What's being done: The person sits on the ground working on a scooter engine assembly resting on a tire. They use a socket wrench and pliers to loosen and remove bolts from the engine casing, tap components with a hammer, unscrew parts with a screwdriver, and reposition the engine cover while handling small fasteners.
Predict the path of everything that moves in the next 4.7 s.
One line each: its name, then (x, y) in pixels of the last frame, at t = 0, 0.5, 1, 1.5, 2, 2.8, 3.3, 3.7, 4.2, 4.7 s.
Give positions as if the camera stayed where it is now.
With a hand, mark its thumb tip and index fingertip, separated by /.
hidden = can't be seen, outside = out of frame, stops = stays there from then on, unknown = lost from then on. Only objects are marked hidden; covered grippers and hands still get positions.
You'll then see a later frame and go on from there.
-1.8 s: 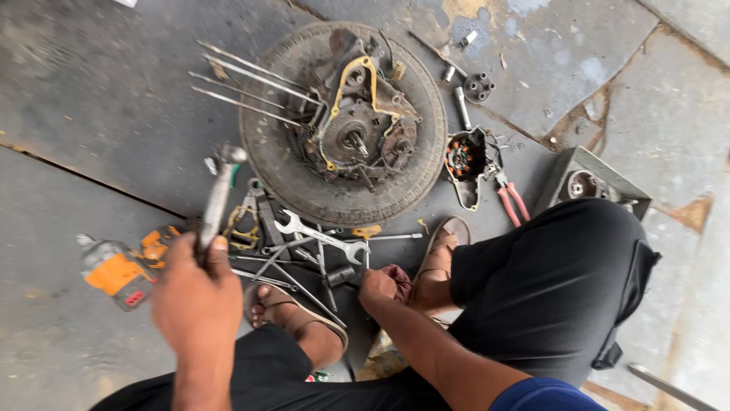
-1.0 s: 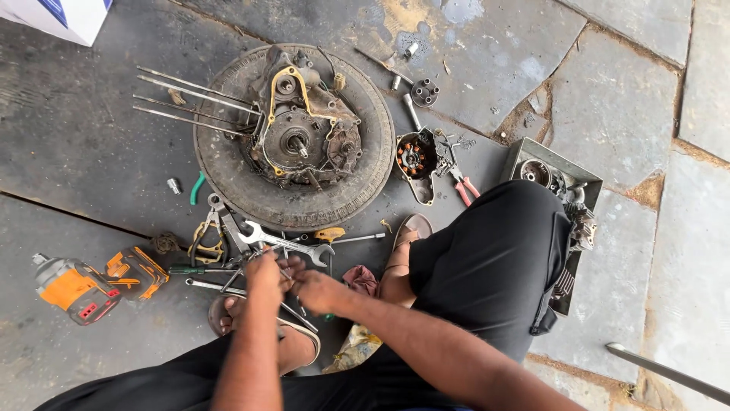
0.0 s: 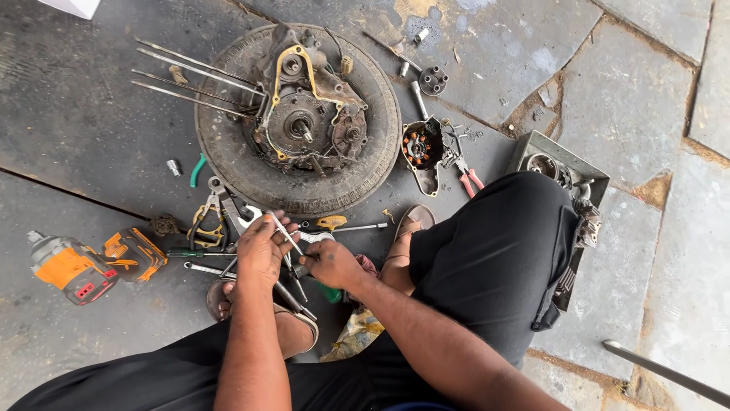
metal hammer: (289, 297) (271, 274) (318, 213) (321, 242) (307, 256) (270, 271) (293, 313) stops
green-handled screwdriver: (306, 258) (345, 235) (340, 220) (326, 216) (320, 206) (313, 218) (321, 208) (281, 210) (298, 213) (311, 219)
left hand: (267, 216)/(276, 213) (275, 272)/(249, 277) (325, 242)/(325, 243) (322, 260)/(321, 262) (314, 256)/(312, 268) (285, 251)/(243, 240) (313, 222)/(312, 211) (292, 215)/(284, 192) (303, 221)/(288, 198) (315, 228)/(307, 206)
right hand: (302, 258)/(310, 261) (355, 214)/(348, 217) (344, 208)/(339, 208) (341, 198)/(336, 199) (339, 191)/(337, 192) (340, 203)/(333, 201) (351, 167)/(346, 185) (395, 140)/(381, 125) (348, 197)/(344, 185) (354, 203)/(348, 197)

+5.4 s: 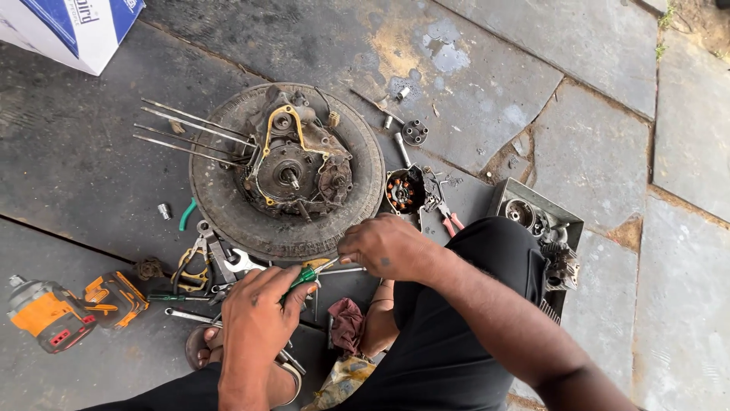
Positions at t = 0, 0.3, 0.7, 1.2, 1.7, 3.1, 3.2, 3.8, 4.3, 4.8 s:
metal hammer: (287, 357) (287, 357) (287, 357) (287, 357) (287, 357) (244, 316) (247, 317) (304, 346) (288, 328) (296, 329)
green-handled screwdriver: (314, 272) (314, 280) (307, 277) (300, 256) (287, 238) (298, 241) (301, 239) (300, 240) (301, 242) (310, 242)
left hand: (312, 285)/(296, 269) (312, 288)/(303, 279) (316, 277)/(313, 274) (321, 278)/(293, 252) (310, 264)/(280, 239) (256, 320)/(236, 324) (264, 317)/(245, 328) (318, 346)/(298, 338) (296, 329)/(278, 322) (309, 324)/(291, 318)
right hand: (347, 260)/(339, 252) (342, 271)/(336, 265) (334, 265)/(328, 260) (305, 262)/(303, 251) (296, 249)/(283, 244) (287, 220)/(296, 239) (289, 216)/(297, 235) (288, 214)/(295, 234) (287, 215)/(296, 234) (297, 217)/(302, 232)

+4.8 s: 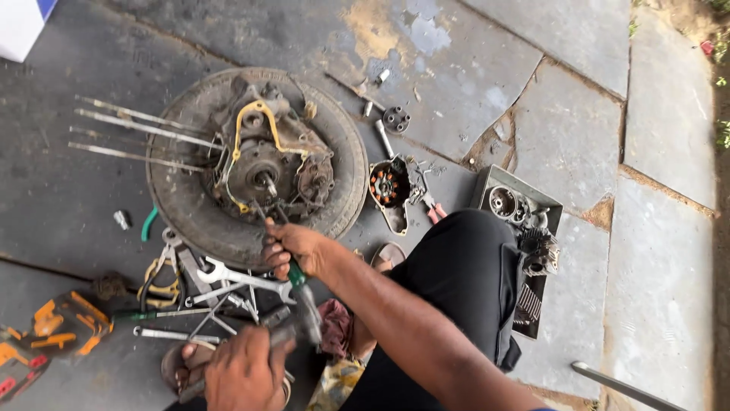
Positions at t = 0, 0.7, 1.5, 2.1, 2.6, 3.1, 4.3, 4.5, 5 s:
metal hammer: (271, 339) (151, 358) (185, 327) stops
green-handled screwdriver: (282, 248) (283, 243) (292, 237) (296, 249) (268, 269) (295, 240) (303, 238) (301, 244) (303, 244)
pink-handled pliers: (435, 210) (435, 210) (435, 210) (435, 210) (434, 214) (411, 196) (254, 290) (280, 332) (237, 281)
left hand: (287, 343)/(267, 339) (187, 341)/(158, 337) (300, 235)/(305, 235) (291, 232)/(299, 241) (249, 264)/(266, 265) (279, 216)/(302, 220) (233, 258)/(240, 263) (277, 304)/(276, 302) (232, 304)/(242, 285)
right hand: (266, 220)/(272, 238) (276, 205)/(269, 236) (317, 241)/(317, 234) (397, 193)/(398, 194) (435, 219)/(443, 211) (405, 195)/(410, 203) (322, 237)/(312, 240) (310, 244)/(305, 246) (314, 247)/(307, 245)

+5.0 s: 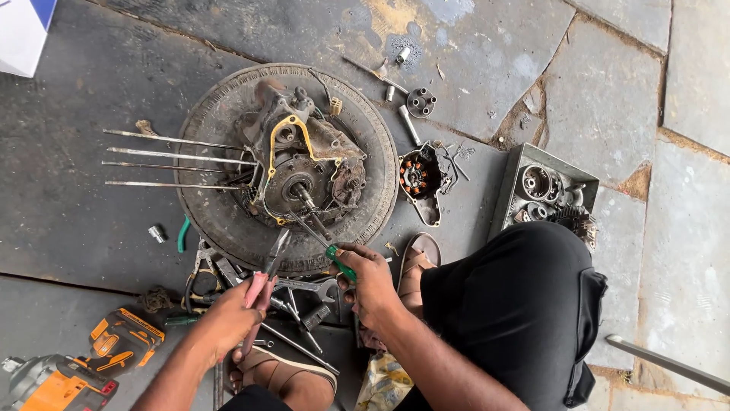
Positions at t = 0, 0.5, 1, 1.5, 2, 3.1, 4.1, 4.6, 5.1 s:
green-handled screwdriver: (330, 250) (332, 246) (337, 246) (340, 248) (337, 255) (339, 213) (351, 183) (360, 184) (361, 193)
pink-handled pliers: (262, 285) (271, 261) (265, 251) (295, 266) (303, 255) (259, 276) (261, 287) (268, 261) (313, 234)
left hand: (261, 313)/(268, 291) (270, 281)/(276, 272) (266, 264)/(267, 265) (308, 286)/(300, 289) (320, 268)/(316, 275) (270, 284)/(273, 278) (273, 290)/(274, 286) (277, 284)/(281, 268) (313, 259)/(318, 245)
right hand: (342, 254)/(333, 250) (340, 246)/(333, 242) (354, 239)/(341, 252) (348, 242)/(341, 248) (337, 241)/(331, 242) (347, 226)/(337, 219) (357, 197)/(353, 179) (368, 188)/(357, 178) (371, 208)/(362, 192)

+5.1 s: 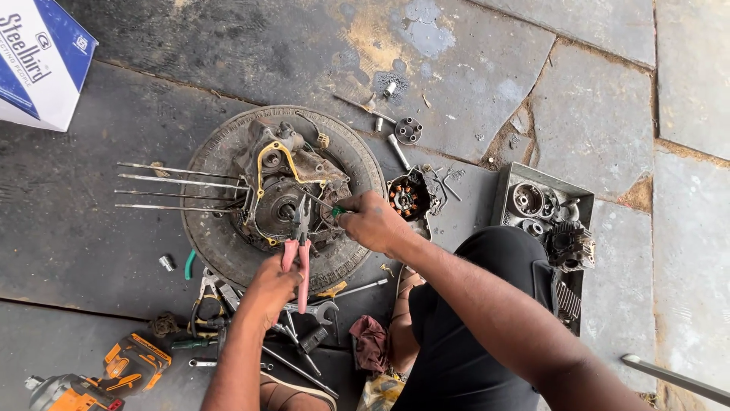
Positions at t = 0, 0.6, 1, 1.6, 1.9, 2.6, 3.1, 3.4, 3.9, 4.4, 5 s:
pink-handled pliers: (299, 249) (285, 237) (269, 231) (277, 223) (279, 223) (284, 219) (282, 228) (285, 236) (294, 254) (279, 229) (288, 252)
left hand: (298, 272)/(304, 260) (294, 258)/(294, 255) (285, 237)/(278, 248) (284, 248)/(275, 250) (283, 249)/(274, 253) (280, 244)/(276, 248) (283, 251)/(277, 255) (289, 259)/(283, 267) (292, 278)/(292, 271) (278, 249)/(270, 258) (281, 276)/(283, 270)
right hand: (342, 221)/(338, 208) (341, 224)/(340, 209) (341, 221)/(340, 206) (343, 221)/(341, 207) (346, 219)/(341, 212) (345, 212)/(345, 209) (349, 208)/(346, 206) (347, 206)/(344, 207) (346, 211)/(343, 208) (342, 214)/(341, 219) (349, 217)/(346, 221)

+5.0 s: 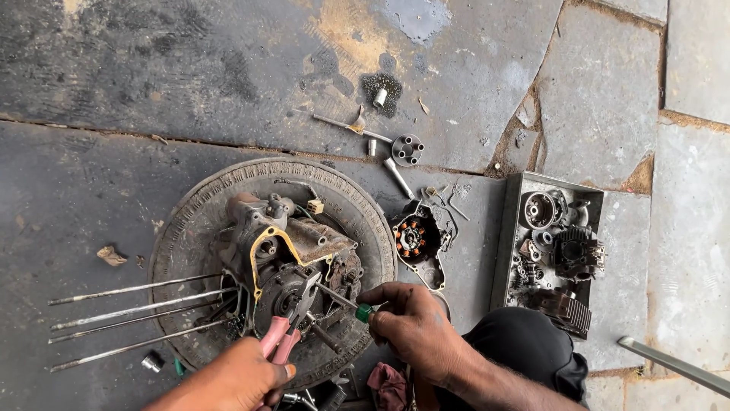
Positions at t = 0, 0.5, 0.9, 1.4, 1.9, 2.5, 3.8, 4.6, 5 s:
green-handled screwdriver: (358, 309) (363, 310) (358, 308) (355, 318) (351, 301) (399, 370) (343, 399) outside hidden
pink-handled pliers: (285, 329) (289, 347) (282, 328) (284, 348) (292, 336) (267, 385) outside outside (242, 405)
left hand: (285, 375)/(281, 346) (279, 388)/(270, 367) (280, 371)/(276, 344) (275, 387)/(266, 376) (293, 373)/(290, 356) outside/(274, 396) outside outside outside
right hand: (370, 317)/(361, 307) (384, 331)/(370, 315) (368, 324)/(355, 308) (371, 334)/(356, 315) (374, 320)/(359, 302) (385, 333)/(367, 316) (341, 401)/(331, 387) outside (349, 401)/(348, 390)

